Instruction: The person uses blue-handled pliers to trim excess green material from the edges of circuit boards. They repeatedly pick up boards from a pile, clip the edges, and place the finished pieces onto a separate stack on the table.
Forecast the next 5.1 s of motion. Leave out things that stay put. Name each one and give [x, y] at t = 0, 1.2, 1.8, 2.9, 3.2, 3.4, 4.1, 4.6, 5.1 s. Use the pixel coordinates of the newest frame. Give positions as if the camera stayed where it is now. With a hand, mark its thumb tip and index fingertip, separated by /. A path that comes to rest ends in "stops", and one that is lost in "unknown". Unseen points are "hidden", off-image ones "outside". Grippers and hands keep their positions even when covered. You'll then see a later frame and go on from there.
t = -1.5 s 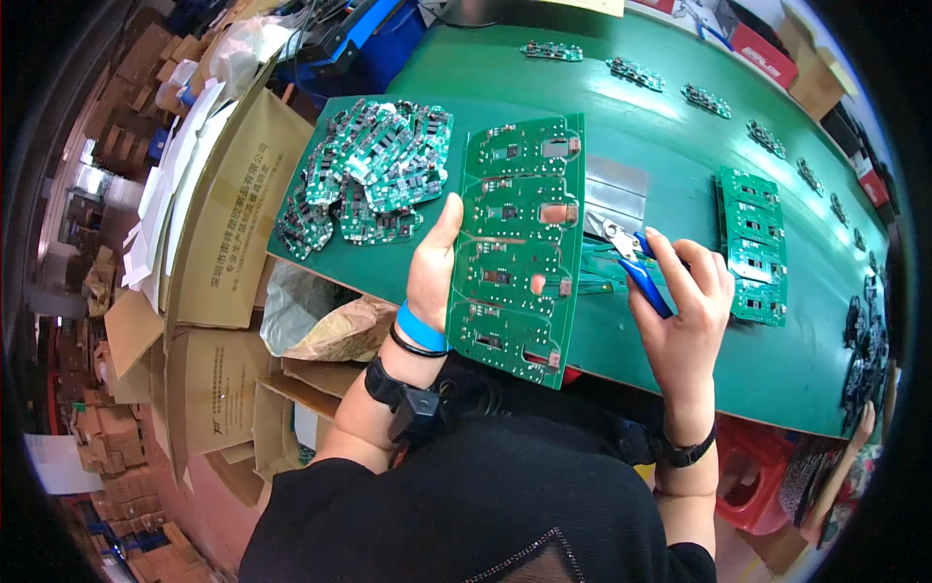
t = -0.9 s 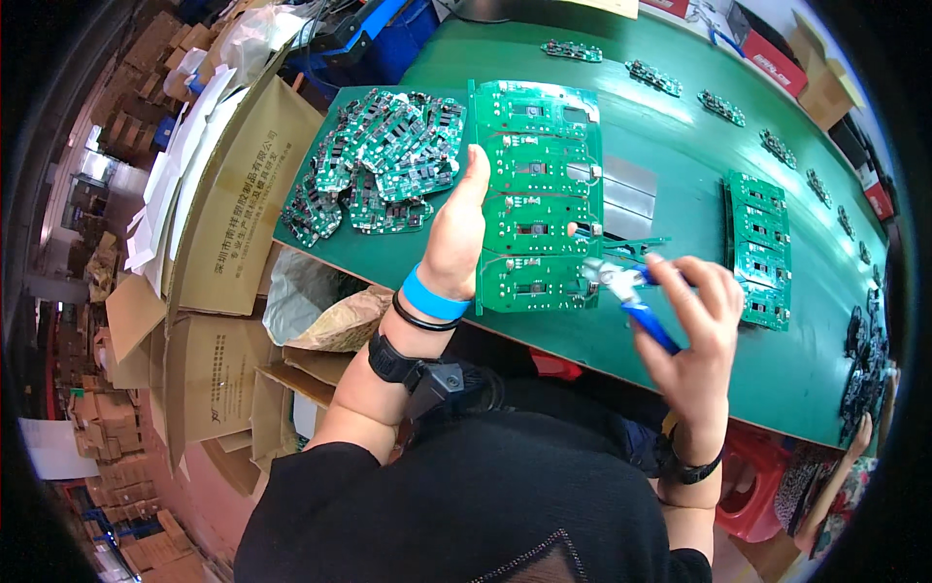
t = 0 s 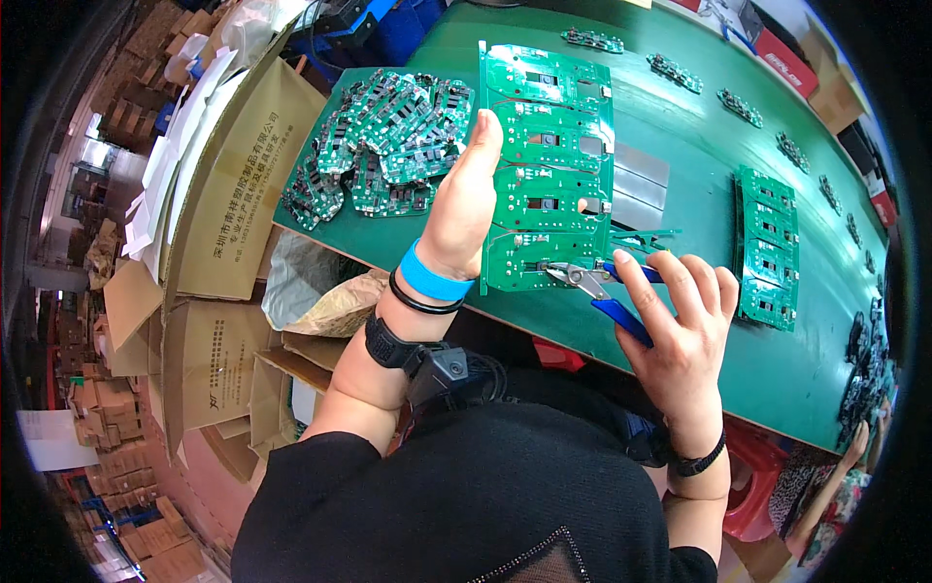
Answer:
blue-handled pliers: [600, 287] [653, 306] [665, 313] stops
green circuit board panel: [548, 171] [534, 237] [575, 285] [640, 150] [629, 140] [623, 132] [604, 137] [605, 152] [611, 144]
left hand: [475, 107]/[564, 119] [479, 173]/[563, 179] [515, 202]/[603, 221] [633, 142]/[644, 120] [649, 120]/[658, 106] [647, 105]/[647, 90] [637, 101]/[640, 100] [640, 104]/[636, 117] [595, 142]/[592, 131]
right hand: [627, 329]/[624, 258] [663, 335]/[687, 275] [637, 283]/[631, 287] [595, 264]/[614, 272] [613, 261]/[623, 267] [637, 248]/[645, 248] [674, 267]/[672, 248] [668, 173]/[670, 157] [645, 150]/[654, 139]

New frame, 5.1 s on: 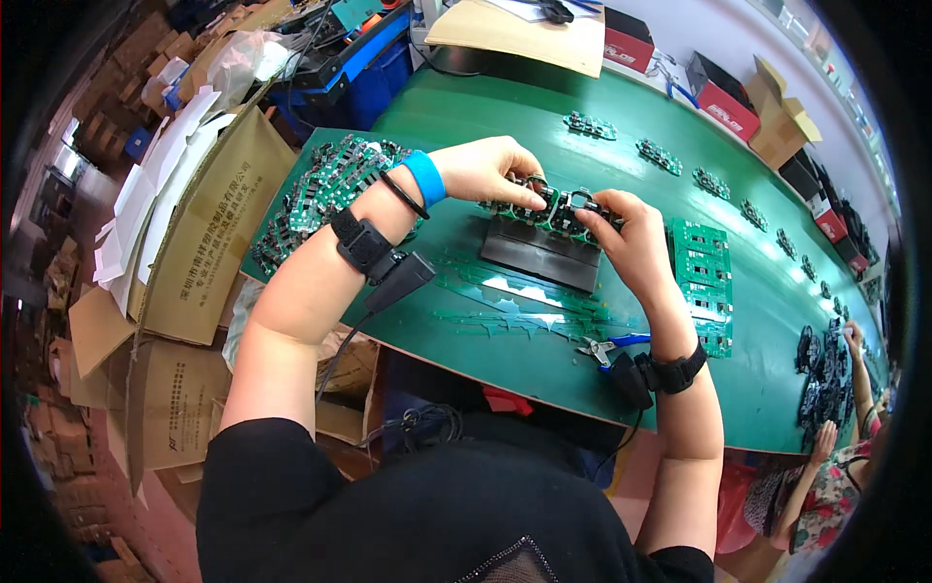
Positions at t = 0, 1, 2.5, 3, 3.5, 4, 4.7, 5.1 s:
green circuit board panel: [553, 208] [599, 231] [630, 247] [589, 246] [301, 158] [328, 175] hidden hidden
green circuit board panel: [702, 289] [702, 289] [702, 289] [702, 289] [702, 289] [700, 283] [716, 291] [554, 258]
small green circuit board: hidden [515, 115] [557, 111] stops
left hand: [539, 208]/[537, 197] [505, 86]/[491, 92] [532, 307]/[527, 291] [600, 279]/[591, 202] [309, 171]/[278, 133] [320, 150]/[313, 162] [547, 261]/[556, 258] [507, 220]/[557, 214]
right hand: [583, 213]/[592, 202] [594, 228]/[607, 215] [640, 224]/[651, 222] [607, 231]/[610, 205] [606, 235]/[603, 218] [701, 292]/[717, 272] [695, 337]/[754, 295] [593, 394]/[657, 308]

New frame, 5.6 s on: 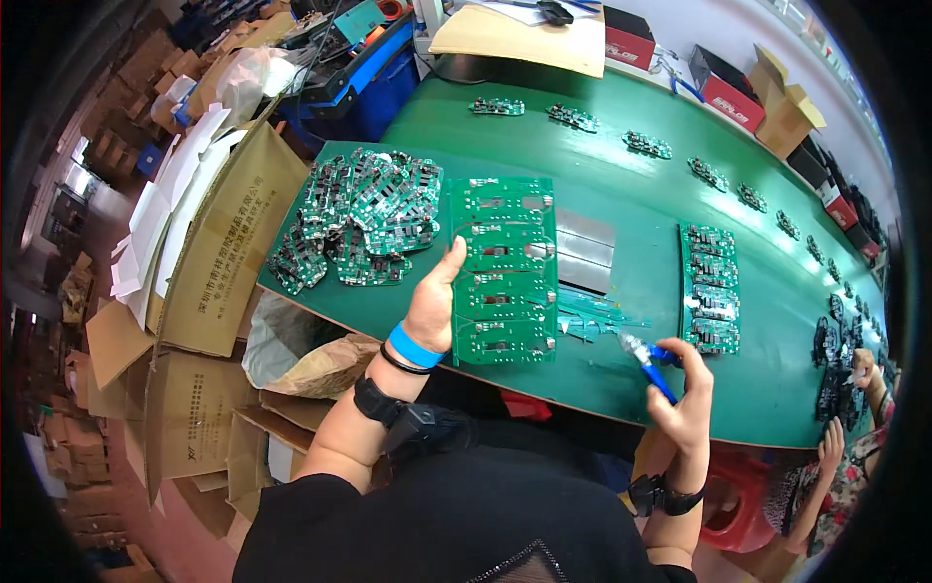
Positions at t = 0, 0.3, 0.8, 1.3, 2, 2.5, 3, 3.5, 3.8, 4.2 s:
blue-handled pliers: [648, 361] [603, 290] [592, 272] [592, 271] [592, 291] [586, 298] [569, 288] [564, 285] stops
green circuit board panel: [502, 270] [521, 295] [530, 300] [530, 301] [495, 298] [515, 281] [523, 277] [522, 271] stops
left hand: [458, 237]/[508, 236] [486, 262]/[516, 245] [497, 277]/[522, 258] [497, 277]/[520, 255] [452, 251]/[515, 246] [469, 245]/[502, 228] [485, 246]/[514, 230] [482, 245]/[509, 228] [485, 246]/[509, 228] [479, 243]/[499, 223]
right hand: [653, 389]/[664, 343] [613, 316]/[626, 263] [602, 301]/[615, 245] [599, 303]/[610, 250] [598, 316]/[608, 272] [596, 324]/[609, 271] [586, 319]/[593, 265] [579, 317]/[588, 259] [583, 316]/[589, 260] [575, 316]/[583, 260]

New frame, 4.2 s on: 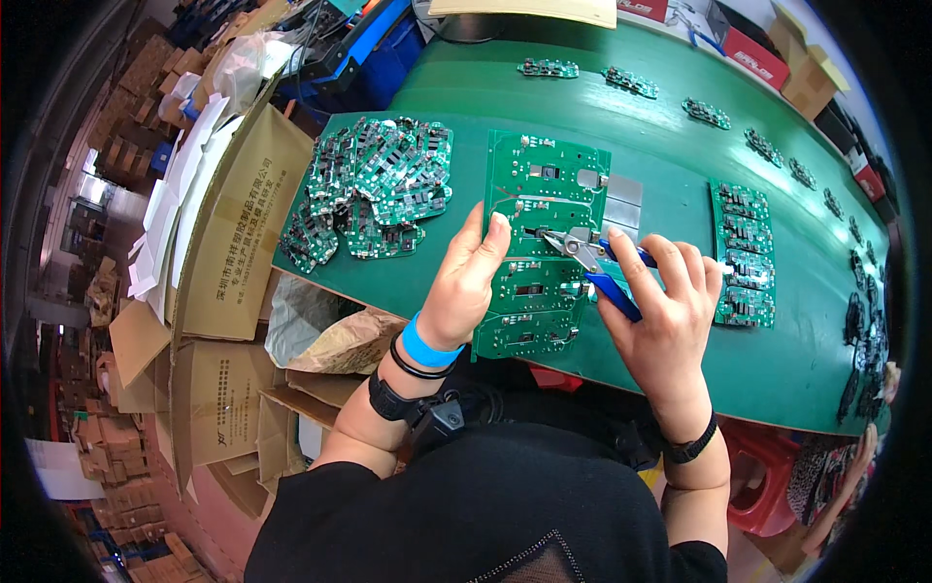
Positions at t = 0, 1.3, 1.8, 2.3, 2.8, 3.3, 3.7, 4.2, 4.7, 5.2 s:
blue-handled pliers: [593, 259] [581, 285] [573, 276] [578, 278] [582, 275] [579, 275] [636, 250] [617, 246] [575, 296] [571, 292]
green circuit board panel: [542, 245] [524, 220] [525, 216] [532, 221] [531, 220] [528, 220] [513, 237] [519, 249] [519, 202] [520, 196]
left hand: [496, 216]/[520, 189] [474, 181]/[502, 162] [477, 180]/[503, 159] [484, 179]/[512, 164] [481, 173]/[512, 156] [478, 174]/[510, 158] [459, 182]/[516, 181] [462, 197]/[539, 190] [460, 157]/[498, 145] [472, 152]/[501, 140]
right hand: [607, 295]/[617, 234] [600, 316]/[606, 254] [595, 311]/[600, 249] [606, 308]/[600, 248] [610, 303]/[605, 241] [602, 304]/[598, 248] [645, 279]/[657, 229] [627, 271]/[640, 219] [604, 331]/[598, 265] [601, 328]/[593, 261]

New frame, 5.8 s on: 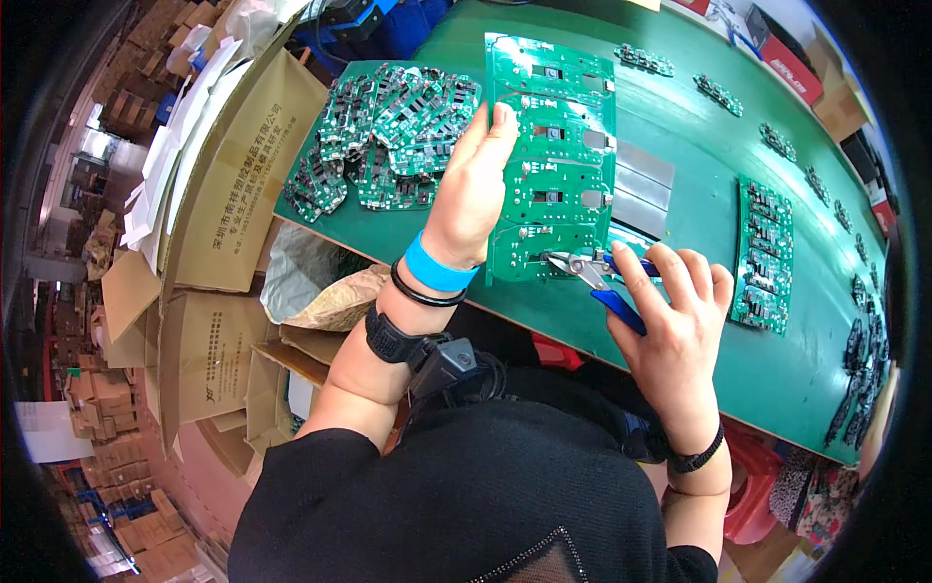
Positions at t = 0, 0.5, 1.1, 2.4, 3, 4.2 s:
blue-handled pliers: [599, 278] [596, 276] [647, 242] [651, 306] stops
green circuit board panel: [550, 160] [538, 158] [544, 235] [594, 134] [636, 148] [610, 167]
left hand: [503, 107]/[536, 97] [482, 105]/[521, 93] [500, 173]/[574, 178] [585, 140]/[610, 86] [637, 137]/[655, 122] [653, 120]/[642, 131]
right hand: [624, 316]/[623, 251] [619, 309]/[619, 249] [648, 267]/[667, 221] [626, 261]/[632, 259] [607, 249]/[613, 250] [666, 246]/[669, 238]

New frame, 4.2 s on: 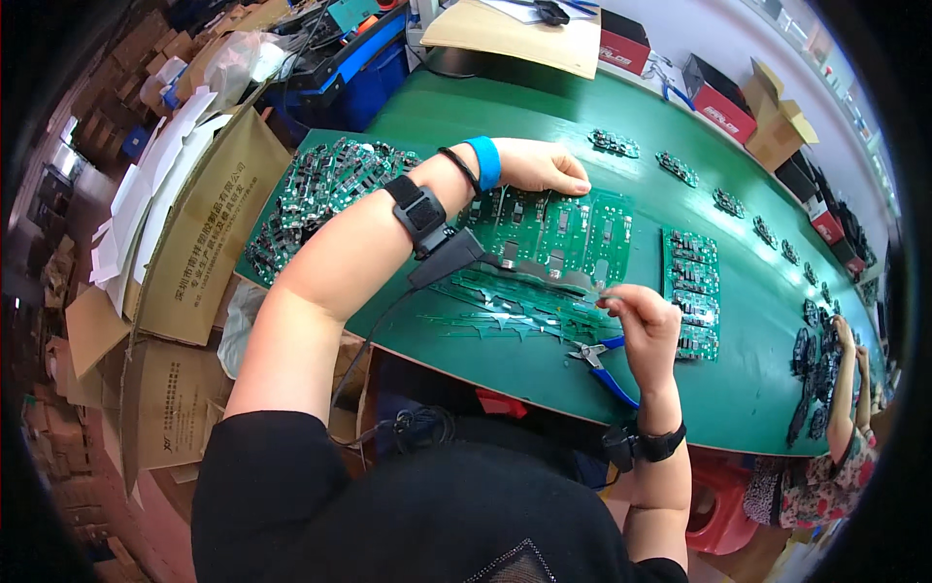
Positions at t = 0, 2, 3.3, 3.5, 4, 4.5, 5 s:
green circuit board panel: [550, 236] [604, 262] [622, 269] [616, 270] [554, 240] [303, 252] [280, 230]
small green circuit board: hidden [530, 127] [567, 127] stops
left hand: [590, 189]/[580, 200] [529, 99]/[518, 102] [532, 278]/[534, 255] [536, 310]/[539, 283] [564, 273]/[552, 212] [320, 268]/[275, 241] [293, 224]/[256, 212]
right hand: [604, 304]/[607, 296] [595, 267]/[604, 246] [637, 259]/[642, 245] [629, 258]/[632, 246] [606, 252]/[618, 210] [590, 272]/[595, 246] [590, 270]/[591, 263]

